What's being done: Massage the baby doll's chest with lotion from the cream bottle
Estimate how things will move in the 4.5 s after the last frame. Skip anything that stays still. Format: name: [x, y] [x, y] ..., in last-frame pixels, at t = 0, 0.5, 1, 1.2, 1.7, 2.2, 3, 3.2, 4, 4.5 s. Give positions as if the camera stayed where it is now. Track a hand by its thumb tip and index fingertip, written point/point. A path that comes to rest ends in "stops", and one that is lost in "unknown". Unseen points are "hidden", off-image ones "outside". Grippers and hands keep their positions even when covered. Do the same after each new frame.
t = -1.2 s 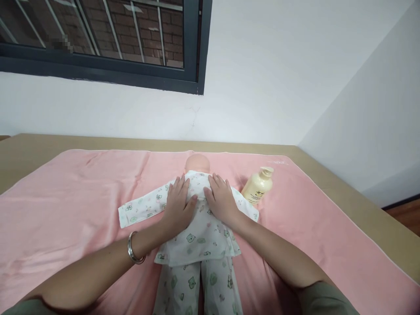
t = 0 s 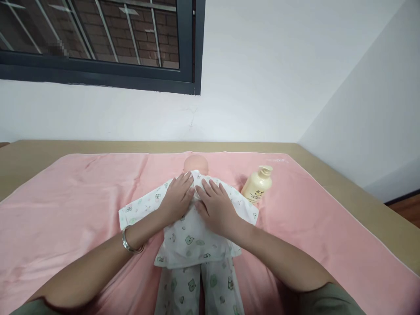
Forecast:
left hand: [192, 188]/[195, 178] [190, 190]/[192, 178] [193, 199]/[196, 184] [194, 193]/[197, 181] [191, 188]/[195, 178] [191, 192]/[194, 181] [182, 190]/[186, 177] [178, 191]/[178, 175] [179, 190]/[181, 176] [168, 177]/[174, 169]
right hand: [197, 199]/[195, 185] [194, 203]/[193, 186] [201, 186]/[201, 174] [201, 192]/[202, 177] [198, 195]/[198, 181] [196, 201]/[198, 183] [201, 193]/[199, 178] [191, 207]/[188, 189] [190, 219]/[185, 197] [187, 245]/[175, 242]

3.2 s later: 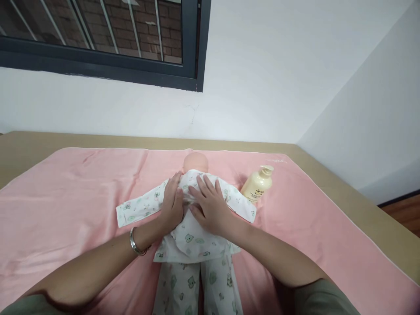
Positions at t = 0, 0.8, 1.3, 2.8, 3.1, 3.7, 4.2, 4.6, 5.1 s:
left hand: [179, 188]/[180, 172] [181, 188]/[182, 173] [169, 174]/[175, 166] [230, 153]/[246, 165] [238, 151]/[251, 160] [220, 158]/[238, 161] [192, 162]/[215, 168] [183, 167]/[213, 166] [194, 181]/[220, 176]
right hand: [192, 205]/[189, 187] [191, 217]/[186, 194] [187, 242]/[175, 239] [236, 200]/[221, 185] [263, 176]/[262, 165] [215, 192]/[212, 169] [182, 219]/[174, 189] [189, 197]/[191, 162] [198, 197]/[194, 165]

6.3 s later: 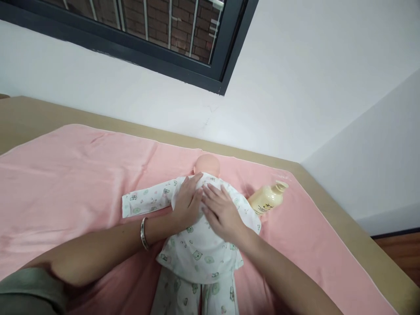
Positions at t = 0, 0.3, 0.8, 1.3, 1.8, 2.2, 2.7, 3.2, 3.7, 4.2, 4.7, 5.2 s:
left hand: [199, 188]/[202, 174] [199, 186]/[201, 174] [199, 183]/[202, 174] [199, 185]/[205, 180] [204, 200]/[207, 184] [205, 199]/[206, 180] [204, 199]/[206, 182] [202, 191]/[203, 176] [204, 197]/[206, 181] [209, 204]/[209, 187] [203, 194]/[205, 178] [207, 202]/[207, 184]
right hand: [205, 203]/[198, 189] [203, 203]/[201, 186] [195, 200]/[192, 184] [210, 191]/[211, 177] [215, 188]/[218, 178] [215, 185]/[216, 174] [215, 187]/[216, 175] [212, 190]/[213, 177] [211, 191]/[212, 177] [214, 187]/[215, 174] [210, 195]/[211, 179] [215, 187]/[215, 176]

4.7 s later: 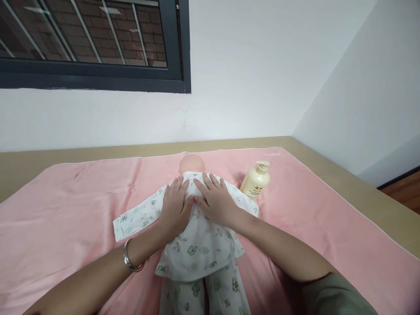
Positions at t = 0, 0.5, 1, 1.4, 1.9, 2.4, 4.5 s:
left hand: [190, 195]/[189, 180] [195, 202]/[192, 185] [196, 206]/[195, 187] [193, 201]/[192, 185] [188, 192]/[190, 180] [186, 191]/[189, 182] unknown
right hand: [195, 195]/[195, 179] [199, 185]/[199, 174] [200, 188]/[201, 176] [196, 192]/[199, 177] [198, 197]/[202, 181] [192, 204]/[189, 187] [186, 271]/[193, 259]

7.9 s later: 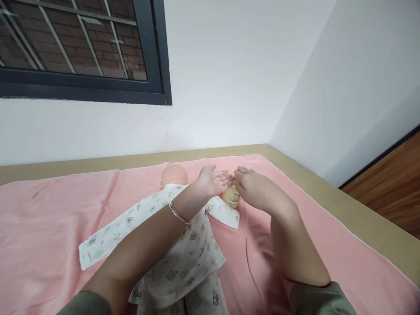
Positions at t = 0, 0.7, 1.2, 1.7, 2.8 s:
left hand: [217, 167]/[226, 168] [184, 192]/[206, 198] [167, 183]/[193, 176] [135, 169]/[155, 164] [153, 204]/[149, 188]
right hand: [242, 180]/[238, 184] [202, 184]/[204, 174] [176, 221]/[174, 186] [177, 215]/[167, 192] [171, 209]/[168, 190]

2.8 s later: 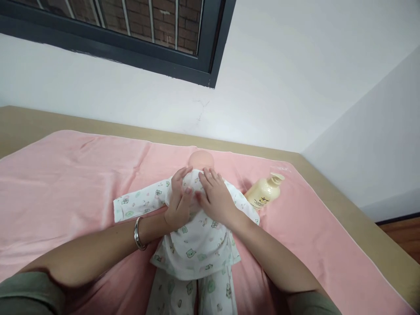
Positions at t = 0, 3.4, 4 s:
left hand: [189, 186]/[185, 169] [190, 187]/[188, 172] [196, 187]/[198, 175]
right hand: [199, 195]/[198, 176] [213, 229]/[195, 212] [202, 198]/[203, 182]

